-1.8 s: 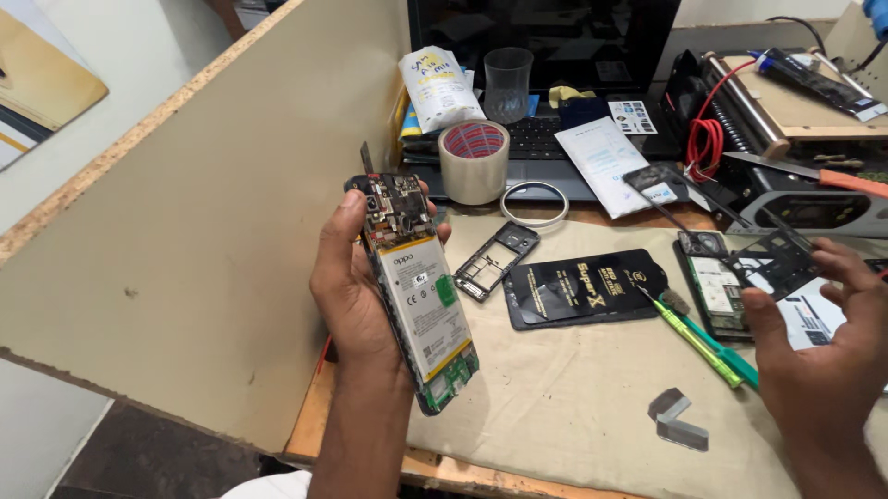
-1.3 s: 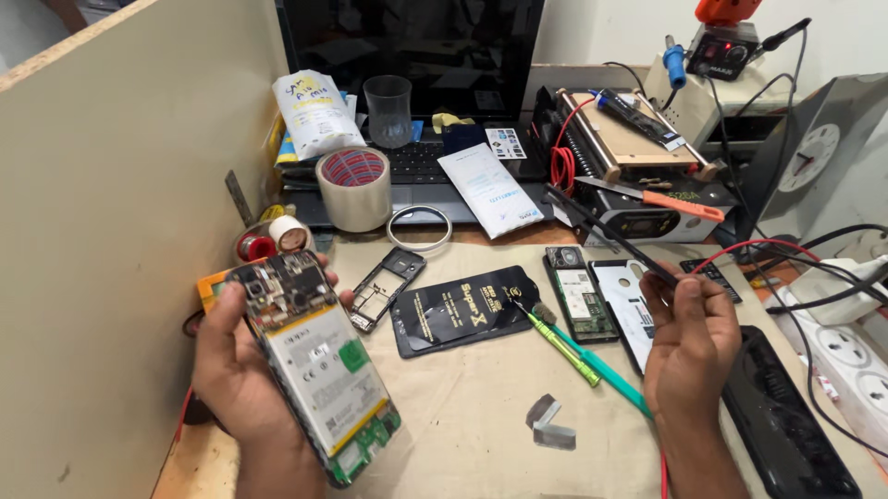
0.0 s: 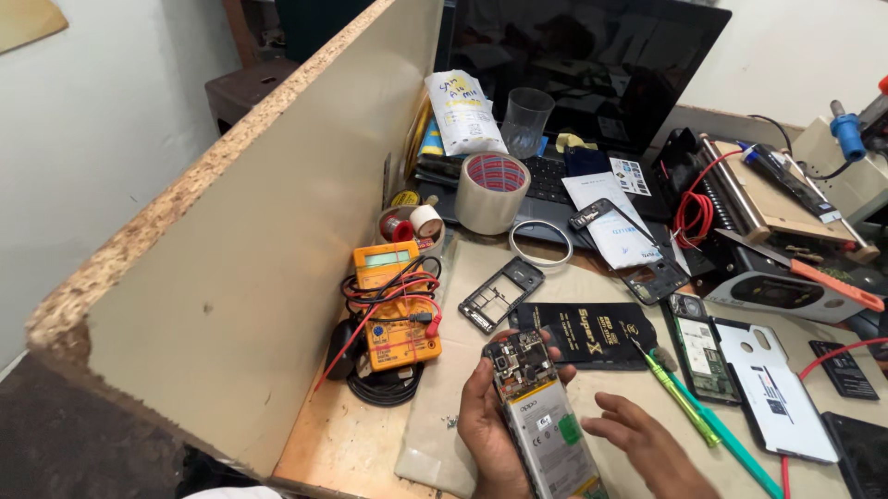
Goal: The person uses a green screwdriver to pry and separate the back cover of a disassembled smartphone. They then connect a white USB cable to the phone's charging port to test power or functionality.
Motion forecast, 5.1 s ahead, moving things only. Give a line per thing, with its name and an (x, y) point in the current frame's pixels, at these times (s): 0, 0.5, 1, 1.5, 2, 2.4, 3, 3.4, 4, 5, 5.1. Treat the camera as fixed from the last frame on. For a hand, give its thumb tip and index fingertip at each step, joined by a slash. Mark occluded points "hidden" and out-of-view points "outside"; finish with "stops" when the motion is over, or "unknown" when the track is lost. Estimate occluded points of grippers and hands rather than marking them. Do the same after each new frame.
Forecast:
opened smartphone with exposed battery: (547, 427) (554, 440) (586, 438) (600, 440) (587, 428) (585, 423) (568, 420) (573, 430) (587, 450) (595, 464) (599, 465)
left hand: (480, 364)/(515, 333) (485, 358)/(535, 320) (559, 339)/(629, 367) (593, 410)/(610, 377) (582, 402)/(591, 356) (587, 405)/(591, 353) (564, 406)/(566, 346) (572, 422)/(573, 360) (587, 444)/(577, 366) (590, 464)/(592, 385) (599, 473)/(605, 393)
right hand: (595, 445)/(586, 404) outside/(596, 443) outside/(607, 445) outside/(636, 457) outside outside (621, 445)/(627, 442) (635, 402)/(632, 373) (631, 395)/(630, 379) (663, 430)/(648, 413) (656, 431)/(651, 413)

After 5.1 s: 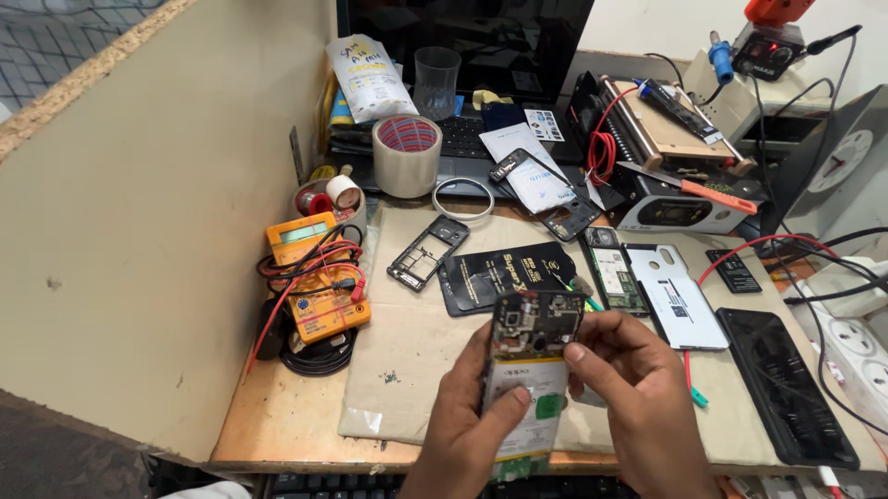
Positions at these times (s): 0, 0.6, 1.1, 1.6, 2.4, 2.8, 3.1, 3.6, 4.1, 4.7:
opened smartphone with exposed battery: (527, 388) (547, 395) (544, 410) (543, 419) (566, 455) (571, 452) (571, 445) (583, 458) (580, 457) (574, 452)
left hand: (524, 393)/(525, 324) (533, 408)/(539, 325) (536, 418)/(547, 337) (530, 419)/(538, 338) (544, 411)/(562, 368) (532, 421)/(566, 367) (549, 392)/(569, 358) (557, 419)/(568, 383) (546, 415)/(559, 384) (567, 427)/(560, 378)
right hand: (574, 349)/(571, 335) (586, 387)/(589, 359) (588, 401)/(596, 378) (597, 392)/(597, 336) (605, 423)/(617, 379) (612, 430)/(622, 381) (617, 428)/(617, 381) (637, 431)/(611, 387) (628, 435)/(626, 389) (610, 450)/(615, 423)

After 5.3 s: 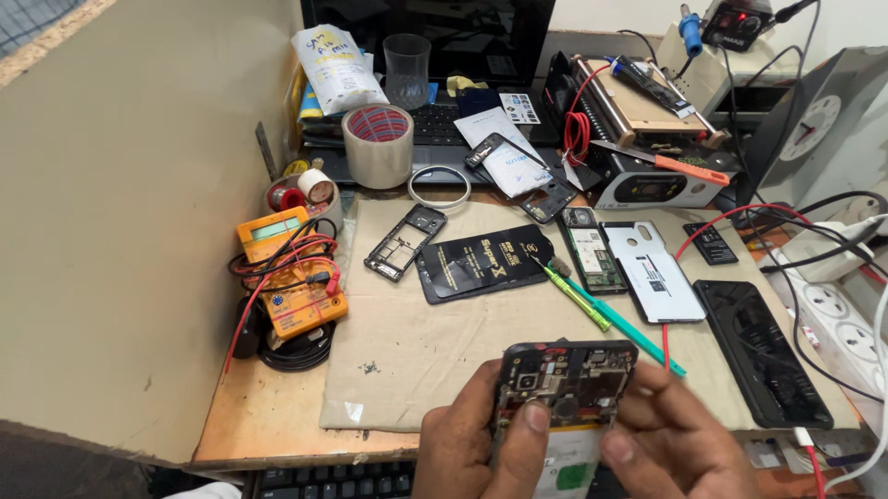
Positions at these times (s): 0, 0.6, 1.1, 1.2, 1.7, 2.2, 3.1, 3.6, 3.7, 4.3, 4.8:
opened smartphone with exposed battery: (563, 446) (587, 462) (565, 458) (560, 458) (551, 466) (542, 471) (557, 460) (551, 465) (552, 464) (520, 436) (513, 436)
left hand: (531, 410)/(542, 363) (572, 448)/(559, 394) (570, 436)/(549, 381) (558, 442)/(549, 384) outside/(636, 450) outside/(633, 458) (584, 443)/(559, 369) (577, 438)/(554, 378) (580, 445)/(554, 371) (545, 397)/(528, 356) (530, 399)/(516, 361)
right hand: (608, 432)/(607, 360) (610, 445)/(591, 403) (607, 443)/(597, 394) (605, 450)/(590, 393) (619, 460)/(630, 405) (615, 466)/(616, 414) (618, 434)/(609, 404) (626, 467)/(604, 400) (618, 466)/(613, 407) (564, 482)/(560, 431) (554, 488)/(549, 428)

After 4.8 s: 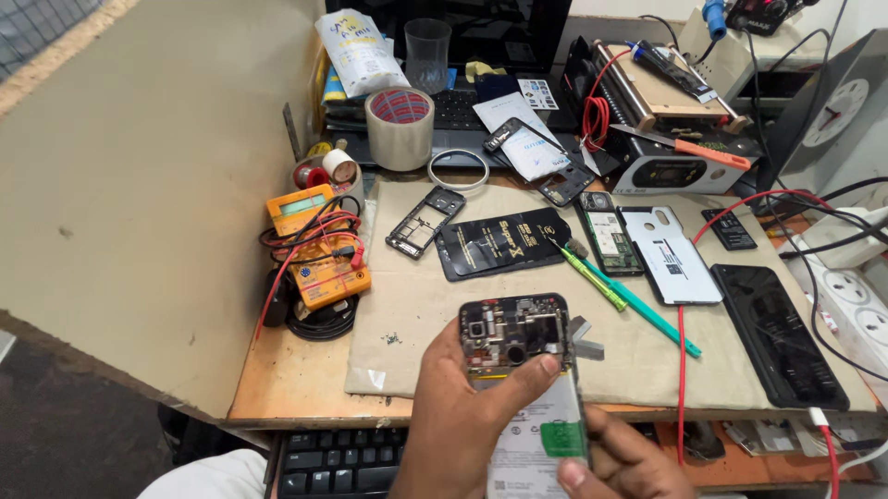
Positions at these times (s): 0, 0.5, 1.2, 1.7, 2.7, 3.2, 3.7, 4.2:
opened smartphone with exposed battery: (529, 409) (584, 389) (584, 397) (574, 402) (576, 419) (576, 443) (546, 339) (550, 307)
teal toothbrush: (634, 301) (634, 301) (634, 301) (634, 301) (634, 301) (634, 301) (619, 276) (603, 353)
left hand: (548, 366)/(534, 332) (597, 470)/(600, 455) (638, 486)/(626, 493) (614, 489)/(618, 493) outside/(619, 496) (593, 474)/(597, 461) (549, 349)/(545, 333) (561, 313)/(555, 293)
right hand: (567, 462)/(563, 407) (659, 416)/(619, 371) (661, 422)/(620, 416) (660, 422)/(622, 422) (655, 435)/(615, 434) (611, 401)/(581, 403) (639, 309)/(640, 286) (615, 386)/(609, 317)

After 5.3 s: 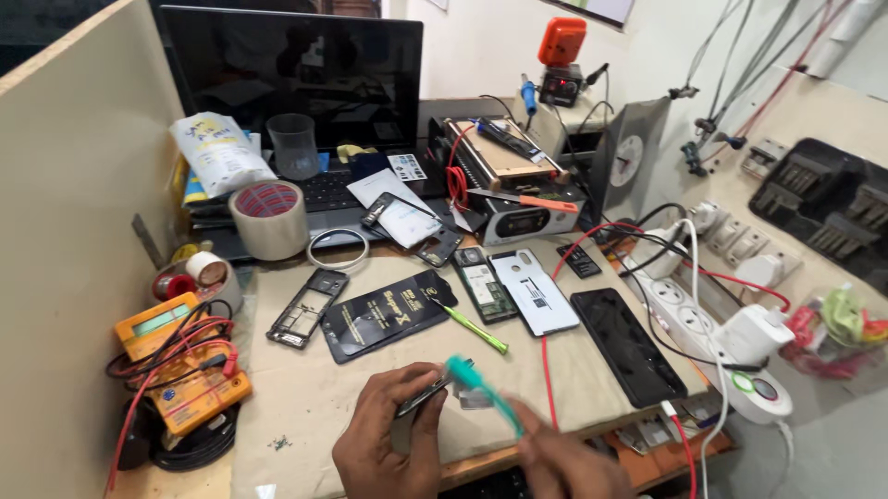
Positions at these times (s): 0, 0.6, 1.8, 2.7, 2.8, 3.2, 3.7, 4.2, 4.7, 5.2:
opened smartphone with exposed battery: (427, 394) (422, 425) (430, 436) (439, 431) (439, 430) (440, 433) (455, 441) (457, 441) (472, 460) (481, 443)
teal toothbrush: (502, 408) (514, 307) stops
white USB cable: (702, 322) (702, 322) outside (719, 413) (701, 398) (666, 406) (672, 399) (674, 397) (685, 398) (693, 400)
left hand: (435, 395)/(429, 378) (429, 427)/(423, 411) (439, 440)/(433, 427) (472, 479)/(459, 459) (476, 478)/(461, 457) (486, 480)/(476, 464) outside/(506, 474) outside/(514, 482) outside (407, 463)/(393, 387)
right hand: (527, 430)/(518, 389) outside outside unknown

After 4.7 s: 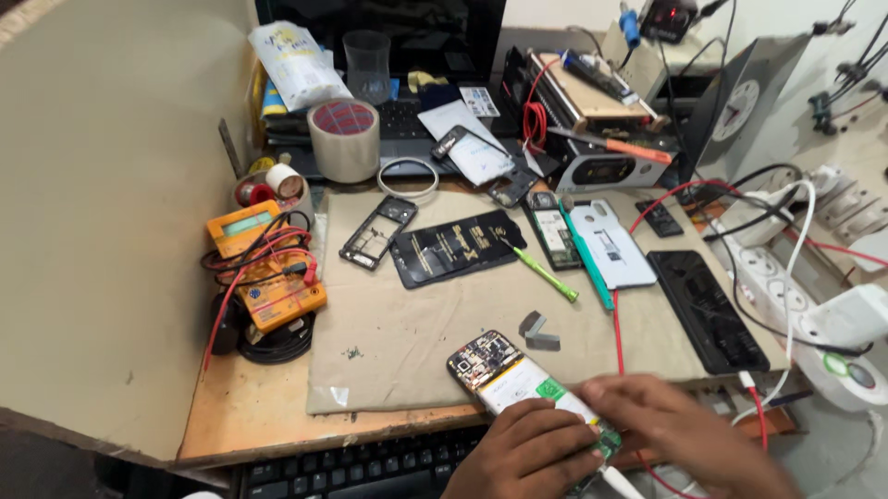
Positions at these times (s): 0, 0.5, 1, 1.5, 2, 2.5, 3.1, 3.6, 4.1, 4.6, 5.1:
opened smartphone with exposed battery: (533, 398) (536, 385) (491, 396) (497, 405) (499, 406) (522, 441) (575, 456) (589, 461) (573, 470) (610, 463) (604, 466)
white USB cable: (787, 367) (796, 370) (804, 370) (807, 367) (825, 375) (808, 377) (791, 374) (788, 370) (781, 377) (787, 373) (779, 378)
left hand: (574, 478)/(592, 460) (484, 387)/(470, 315) (513, 355)/(517, 345) (529, 381)/(509, 324) (472, 356)/(456, 340) (503, 399)/(519, 378) (572, 456)/(559, 426) (599, 452)/(585, 430) (589, 451)/(578, 436) (591, 444)/(579, 430) (582, 446)/(575, 438)
right hand: (603, 392)/(581, 398) (588, 416)/(563, 388) (547, 452)/(528, 397) (572, 443)/(536, 404) (563, 391)/(521, 407) (584, 465)/(561, 438) (610, 473)/(602, 448) (638, 436)/(640, 372) (614, 474)/(619, 400) (662, 419)/(644, 391) (632, 449)/(605, 428)

